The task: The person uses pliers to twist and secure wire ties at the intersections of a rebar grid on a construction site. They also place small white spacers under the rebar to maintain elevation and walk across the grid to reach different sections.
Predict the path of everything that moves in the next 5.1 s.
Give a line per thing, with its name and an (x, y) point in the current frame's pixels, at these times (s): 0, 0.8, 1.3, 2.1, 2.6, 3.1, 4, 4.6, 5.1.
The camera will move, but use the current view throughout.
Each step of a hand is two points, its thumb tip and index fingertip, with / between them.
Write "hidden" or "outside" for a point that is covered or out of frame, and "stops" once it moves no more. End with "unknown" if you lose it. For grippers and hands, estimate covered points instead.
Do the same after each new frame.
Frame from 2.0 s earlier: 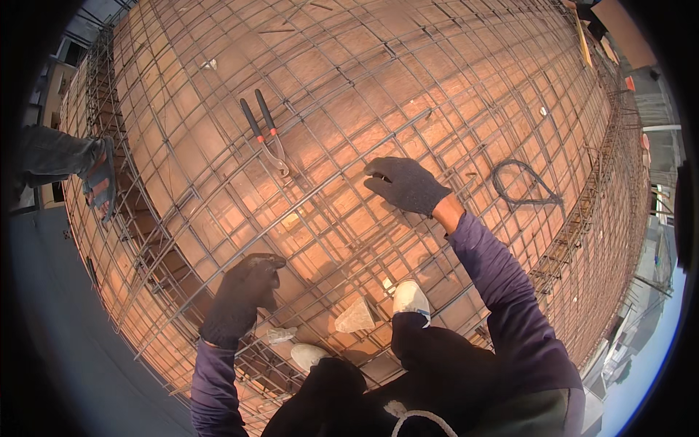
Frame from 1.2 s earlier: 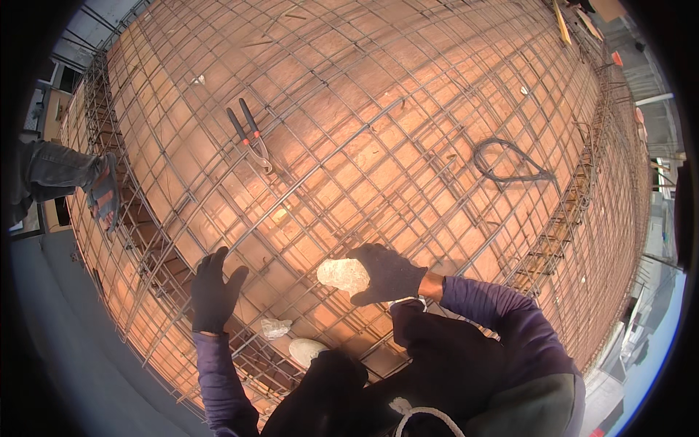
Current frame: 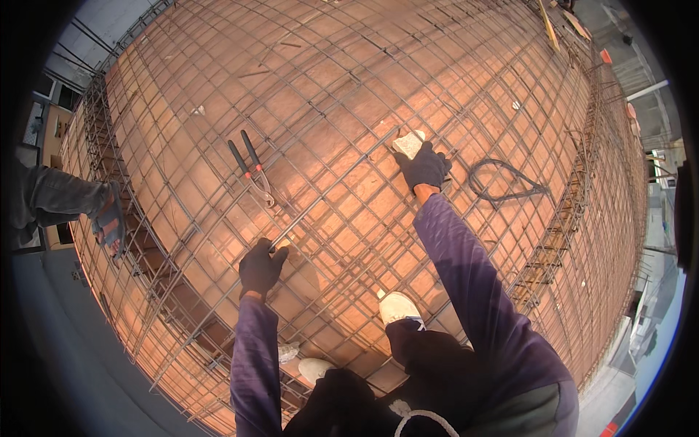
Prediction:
angular white stone spacer: (408, 144) (408, 145) (410, 150) (412, 150) (414, 155) (419, 153) stops
straight steel rebar rod: (277, 241) (276, 243) (277, 244) (276, 241) (279, 242) (281, 245) (293, 253) (297, 252) (287, 248)
left hand: (287, 249)/(271, 251) (287, 251)/(271, 250) (287, 250)/(272, 250) (285, 248)/(269, 253) (287, 249)/(271, 254) (289, 250)/(272, 255) (293, 255)/(277, 255) (296, 249)/(282, 252) (297, 243)/(286, 243)
right hand: (399, 157)/(426, 149) (405, 161)/(422, 132) (411, 139)/(427, 119) (406, 155)/(425, 133) (409, 156)/(432, 144) (414, 150)/(432, 139) (364, 88)/(361, 82) (369, 88)/(368, 86) (384, 77)/(381, 75)

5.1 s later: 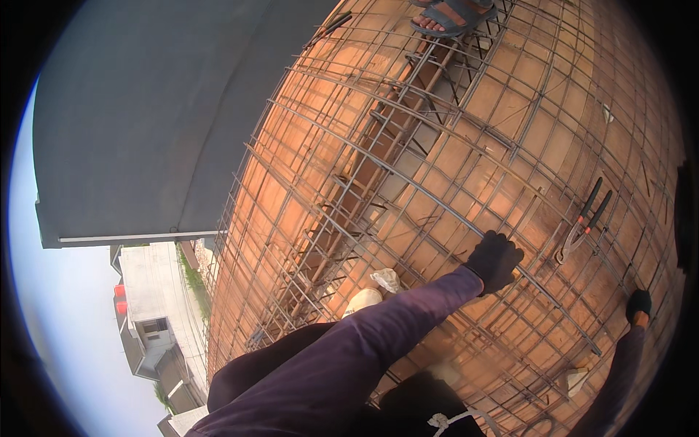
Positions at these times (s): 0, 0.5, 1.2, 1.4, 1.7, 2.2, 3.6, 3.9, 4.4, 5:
rough white stone spacer: (386, 280) (386, 280) (386, 280) (386, 280) (386, 280) (397, 297) (629, 328) (641, 331) (641, 303) (641, 297)
straight steel rebar rod: (486, 237) (488, 241) (545, 294) stops
left hand: (512, 277)/(509, 262) (508, 276)/(505, 262) (492, 267)/(506, 238) (420, 214)/(418, 193) (385, 279)/(392, 254) (395, 303)/(401, 290) (562, 295)/(588, 258) (588, 277)/(618, 237) (614, 266)/(605, 234) (607, 239)/(602, 221)
right hand: (633, 302)/(635, 298) (634, 305)/(632, 302) (564, 368)/(570, 364) (523, 366)/(528, 361) (438, 332)/(446, 321) (398, 317)/(419, 296) (630, 339)/(629, 332) (641, 342)/(640, 338) (647, 306)/(646, 319) (642, 303)/(647, 308)

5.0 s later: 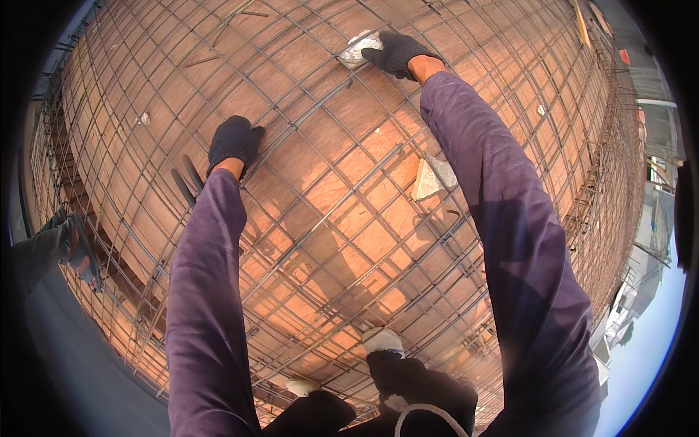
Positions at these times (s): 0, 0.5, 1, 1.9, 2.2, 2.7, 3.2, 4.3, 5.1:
rough white stone spacer: (359, 49) (334, 75) (337, 64) (339, 57) (341, 63) (338, 59) (343, 56) (344, 62) (344, 62)
left hand: (262, 128)/(244, 132) (264, 130)/(244, 133) (265, 126)/(248, 132) (267, 126)/(252, 132) (267, 126)/(250, 133) (266, 128)/(250, 138) (271, 128)/(254, 132) (233, 352)/(219, 334) (280, 389)/(271, 387)
right hand: (364, 50)/(382, 35) (347, 56)/(368, 53) (322, 90)/(354, 64) (324, 82)/(362, 57) (338, 95)/(380, 68) (329, 81)/(361, 56) (333, 80)/(364, 57) (323, 190)/(346, 158) (281, 274)/(270, 244)

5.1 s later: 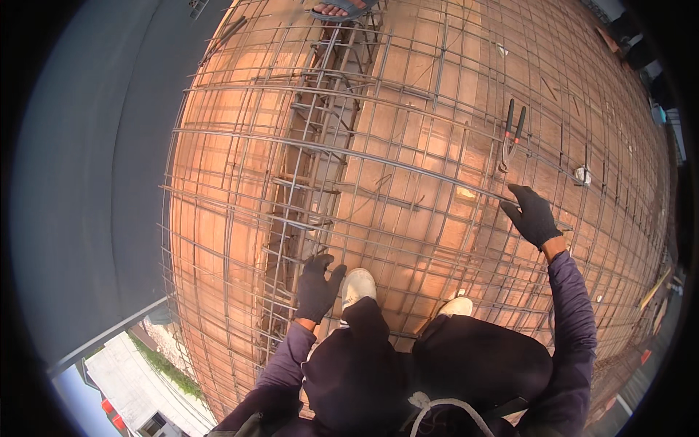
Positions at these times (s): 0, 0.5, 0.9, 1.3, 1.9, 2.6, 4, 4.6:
thin tie wire: (381, 184) (385, 185) (429, 186) hidden hidden hidden hidden hidden
left hand: (343, 267)/(330, 257) (325, 234)/(322, 227) (297, 276)/(298, 269) (282, 287)/(287, 273) (303, 346)/(280, 322) unknown
right hand: (506, 206)/(513, 189) (393, 190)/(398, 183) (435, 186)/(440, 182) (418, 243)/(377, 202) (390, 208)/(386, 213) unknown

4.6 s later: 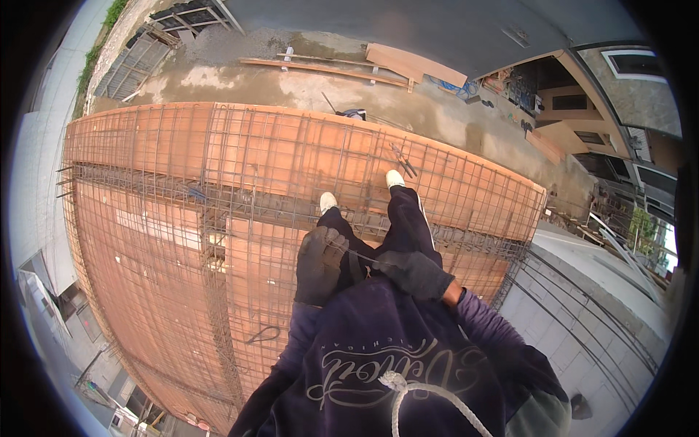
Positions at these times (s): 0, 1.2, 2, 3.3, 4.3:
thin tie wire: (360, 257) hidden (343, 183) hidden hidden
left hand: (325, 239)/(326, 231) (429, 283)/(428, 284) (324, 186)/(323, 184) (330, 200)/(331, 202) (329, 208)/(329, 209)
right hand: (385, 268)/(377, 265) (471, 223)/(472, 218) (357, 178)/(361, 178) (349, 105)/(343, 103) (347, 122)/(347, 120)

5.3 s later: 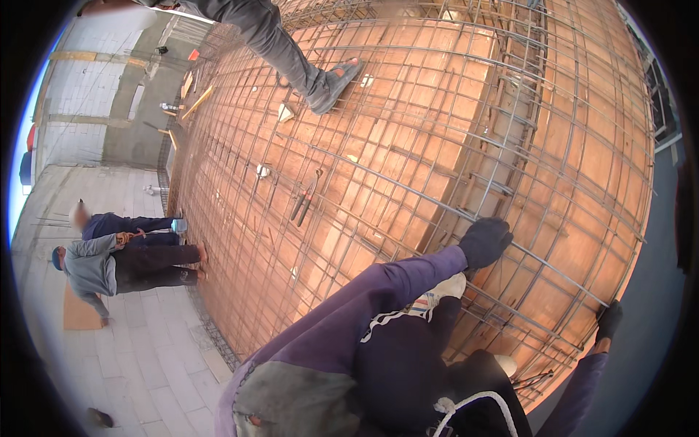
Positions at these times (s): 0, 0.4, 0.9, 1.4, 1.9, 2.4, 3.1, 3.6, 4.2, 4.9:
straight steel rebar rod: (457, 212) (455, 209) (453, 210) (484, 220) (528, 243) (475, 211) (484, 224) (479, 220) (604, 298) (606, 296)
thin tie wire: hidden hidden hidden (530, 273) (603, 345) (613, 317) (609, 299) (611, 310) (605, 307) (613, 304)
left hand: (508, 239)/(501, 237) (509, 235)/(500, 233) (509, 221)/(499, 225) (545, 232)/(545, 245) (586, 302)/(593, 290) (596, 294)/(593, 288) (595, 298)/(589, 295) (594, 300)/(591, 295) (601, 295)/(596, 289) (601, 294)/(597, 284)
right hand: (607, 302)/(611, 305) (615, 299)/(607, 302) (614, 297)/(613, 303) (524, 298)/(528, 285) (578, 378)/(583, 373) (607, 329)/(608, 328) (599, 321)/(600, 316) (615, 327)/(613, 324) (613, 317)/(611, 316) (617, 316)/(615, 317)

